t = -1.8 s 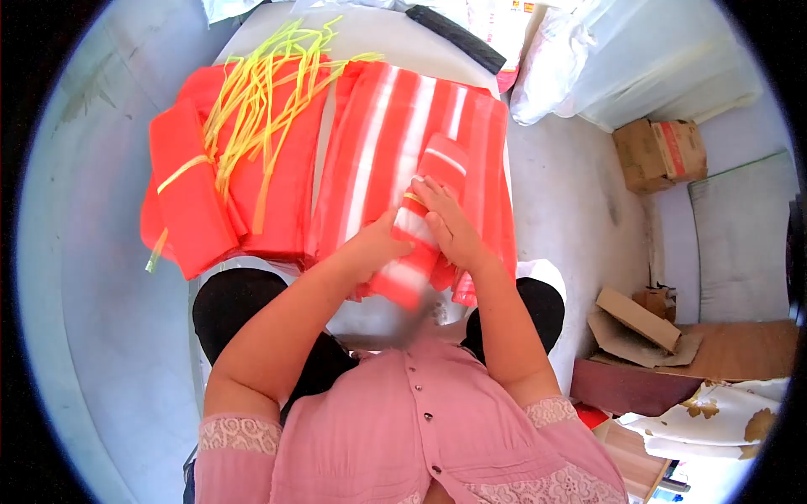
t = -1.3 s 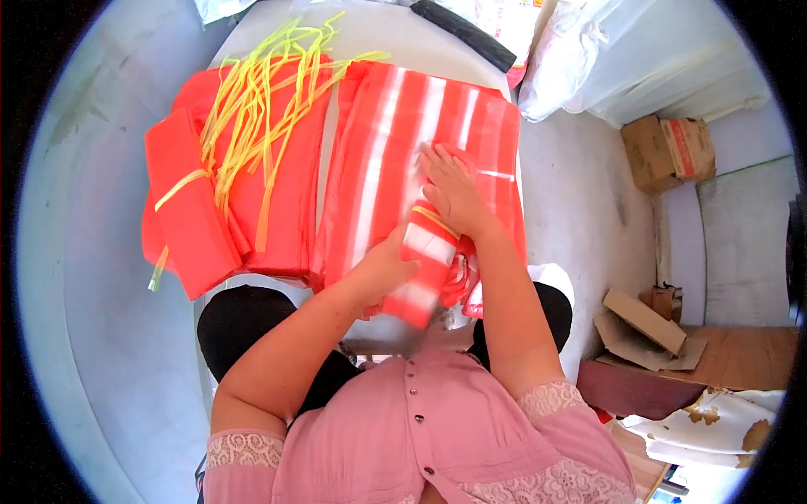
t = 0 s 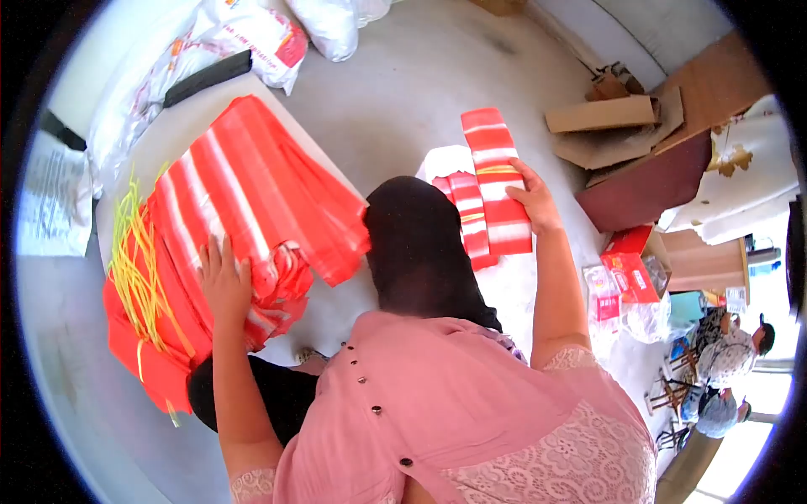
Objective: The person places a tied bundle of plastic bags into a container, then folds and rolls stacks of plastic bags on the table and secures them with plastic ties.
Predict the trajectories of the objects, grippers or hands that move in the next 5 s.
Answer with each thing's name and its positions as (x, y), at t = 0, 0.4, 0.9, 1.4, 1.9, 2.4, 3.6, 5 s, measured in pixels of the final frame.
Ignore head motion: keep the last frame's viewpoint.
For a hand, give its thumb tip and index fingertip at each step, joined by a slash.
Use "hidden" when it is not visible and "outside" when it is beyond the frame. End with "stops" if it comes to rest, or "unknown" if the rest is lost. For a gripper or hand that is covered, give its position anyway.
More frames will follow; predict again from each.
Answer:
tied bundle of red-and-white striped bags: (498, 180) (485, 225) (476, 220) (473, 214) (467, 218) (474, 220) hidden hidden
left hand: (242, 261)/(224, 236) (239, 262)/(225, 236) (239, 261)/(224, 236) (243, 257)/(225, 234) (249, 252)/(228, 231) (248, 254)/(229, 232) (245, 258)/(223, 237) (223, 305)/(209, 290)
right hand: (506, 188)/(508, 161) (494, 236)/(493, 213) (492, 227)/(486, 210) (464, 209)/(471, 192) (458, 198)/(465, 183) (471, 259)/(477, 236) (476, 168)/(476, 160) (297, 201)/(293, 165)

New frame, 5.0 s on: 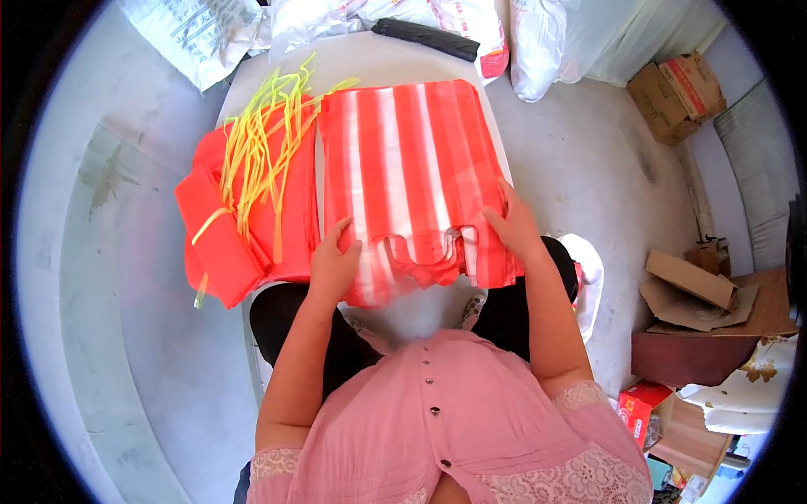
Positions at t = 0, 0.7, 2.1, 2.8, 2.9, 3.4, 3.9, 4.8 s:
batch of red-and-white striped plastic bags: (414, 176) (412, 184) (407, 179) (405, 177) (403, 180) (403, 190) (408, 199) (403, 176)
left hand: (357, 244)/(348, 221) (361, 250)/(353, 221) (410, 229)/(408, 222) (331, 201)/(326, 192) (348, 215)/(323, 202) (340, 265)/(315, 234) (357, 277)/(345, 248) (358, 224)/(355, 208)
right hand: (488, 211)/(499, 180) (480, 239)/(479, 216) (426, 237)/(424, 218) (437, 208)/(431, 203) (436, 211)/(431, 207) (432, 235)/(425, 226) (412, 288)/(403, 260) (426, 217)/(428, 204)

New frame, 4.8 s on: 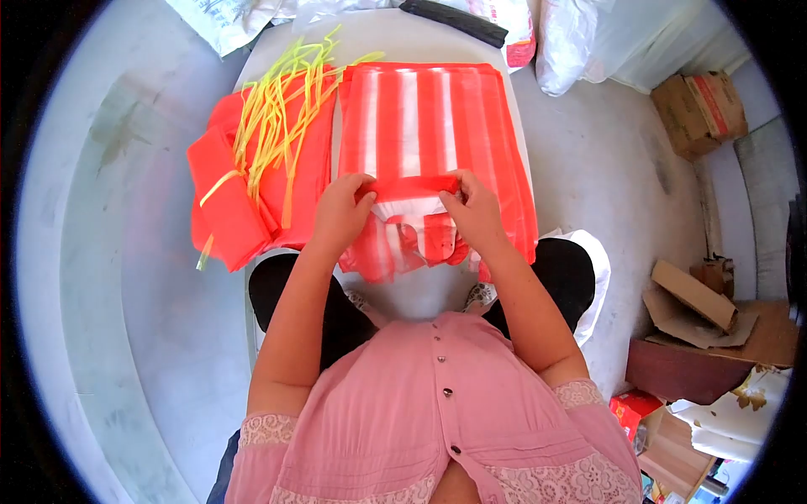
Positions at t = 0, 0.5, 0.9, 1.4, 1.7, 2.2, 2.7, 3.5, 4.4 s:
batch of red-and-white striped plastic bags: (422, 151) (426, 148) (428, 152) (434, 153) (438, 154) (439, 148) (441, 151) (432, 149) (430, 146)
left hand: (371, 195)/(370, 179) (406, 202)/(413, 187) (421, 215)/(438, 202) (419, 227)/(441, 205) (419, 210)/(423, 194) (415, 203)/(424, 198) (414, 235)/(451, 216) (414, 240)/(430, 224) (428, 197)/(422, 194)
right hand: (441, 194)/(445, 181) (445, 199)/(449, 191) (461, 223)/(453, 208) (449, 222)/(445, 212) (506, 188)/(505, 172) (508, 195)/(520, 170) (507, 225)/(497, 210) (443, 193)/(439, 176) (455, 211)/(448, 197)

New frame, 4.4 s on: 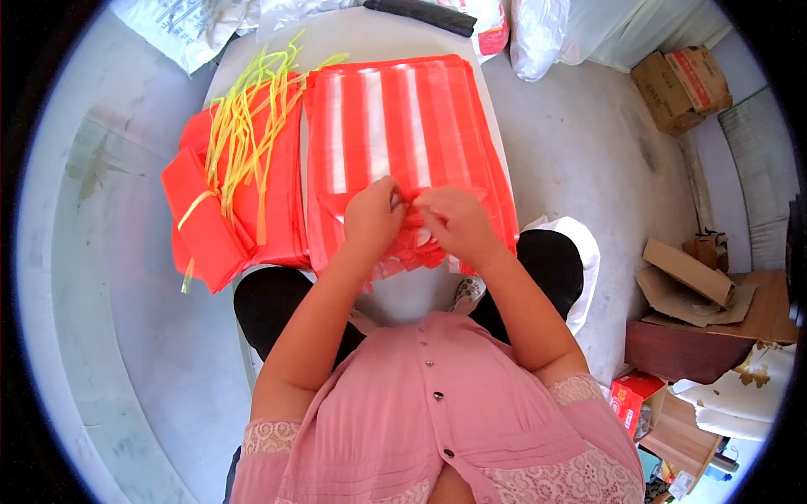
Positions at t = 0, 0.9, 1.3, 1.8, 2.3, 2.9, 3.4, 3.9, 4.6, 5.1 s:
batch of red-and-white striped plastic bags: (396, 149) (398, 148) (398, 154) (392, 180) (391, 178) (397, 178) (409, 199) (408, 192) stops
left hand: (399, 201)/(392, 199) (384, 215)/(398, 193) (353, 219)/(363, 199) (344, 229)/(338, 223) (339, 223)/(337, 219) (349, 253)/(345, 222) (337, 250)/(339, 230) (333, 202)/(330, 204) (385, 236)/(390, 196) (356, 223)/(361, 189)
right hand: (426, 214)/(418, 200) (431, 217)/(416, 192) (438, 212)/(422, 196) (430, 200)/(432, 195) (454, 201)/(454, 184) (475, 216)/(460, 198) (501, 219)/(496, 206) (474, 163)/(478, 164) (435, 226)/(420, 189) (468, 207)/(450, 178)

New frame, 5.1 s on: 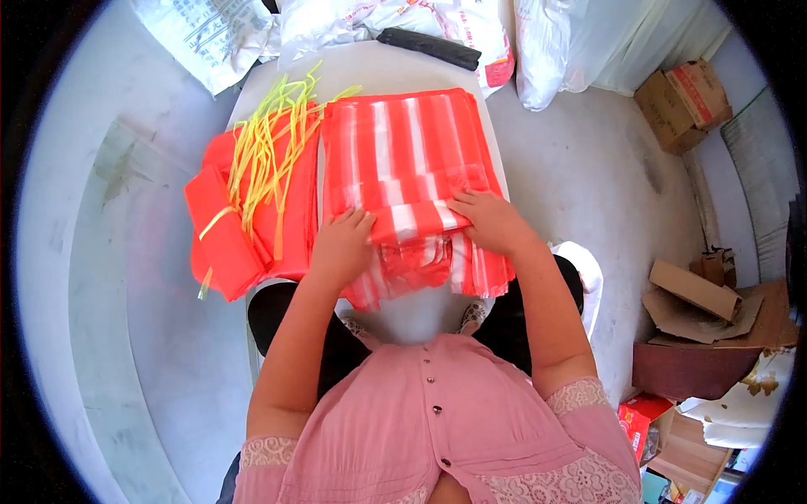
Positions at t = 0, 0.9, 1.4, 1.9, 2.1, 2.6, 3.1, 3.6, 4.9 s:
batch of red-and-white striped plastic bags: (414, 214) (411, 208) (411, 204) (407, 224) (412, 234) (411, 232) (412, 238) (412, 239) (432, 244)
left hand: (366, 243)/(371, 212) (389, 234)/(402, 199) (365, 233)/(371, 207) (385, 262)/(389, 244) (397, 277)/(389, 248) (400, 279)/(385, 239) (400, 297)/(403, 265) (398, 294)/(404, 263) (305, 249)/(286, 239)
right hand: (468, 230)/(452, 203) (435, 224)/(413, 199) (470, 201)/(453, 190) (444, 185)/(447, 154) (437, 229)/(444, 200) (402, 254)/(410, 215) (410, 204)/(410, 190) (397, 232)/(388, 200) (431, 249)/(456, 202)

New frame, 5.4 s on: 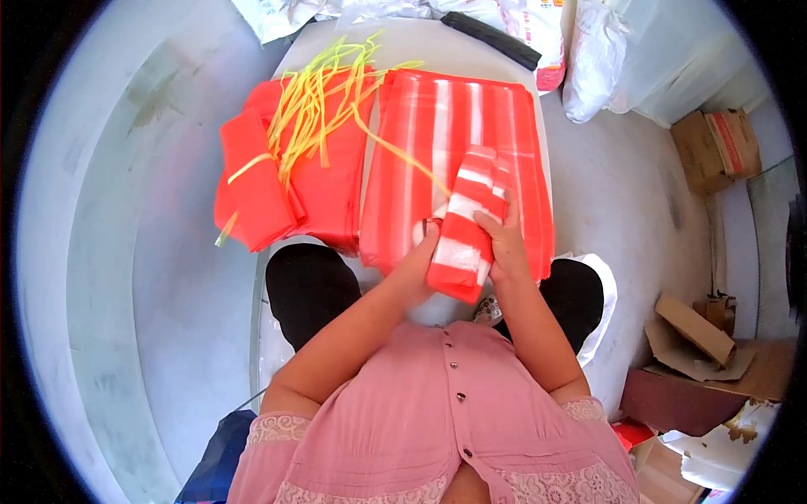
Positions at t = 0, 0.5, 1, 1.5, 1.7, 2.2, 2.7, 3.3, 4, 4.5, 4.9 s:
batch of red-and-white striped plastic bags: (469, 224) (482, 214) stops
yellow plastic tie: (393, 151) (411, 151) (433, 184) (516, 195) (460, 170) (458, 168) (462, 189) (474, 191) (472, 193) (470, 199) (465, 195)
left hand: (439, 222)/(456, 224) (472, 212)/(469, 188) (465, 211)/(466, 189) (467, 213)/(467, 192) (468, 210)/(468, 188) (443, 190)/(447, 180) (462, 196)/(461, 190) (469, 188)/(464, 185) (459, 187)/(453, 185) (460, 195)/(448, 192) (460, 195)/(446, 194)
right hand: (475, 213)/(502, 190) (487, 216)/(509, 181) (548, 226)/(547, 216) (524, 194)/(510, 192) (482, 178)/(464, 177) (475, 179)/(461, 178) (459, 197)/(453, 194) (486, 193)/(483, 184) (488, 196)/(490, 196) (480, 195)/(484, 201) (469, 198)/(471, 203)

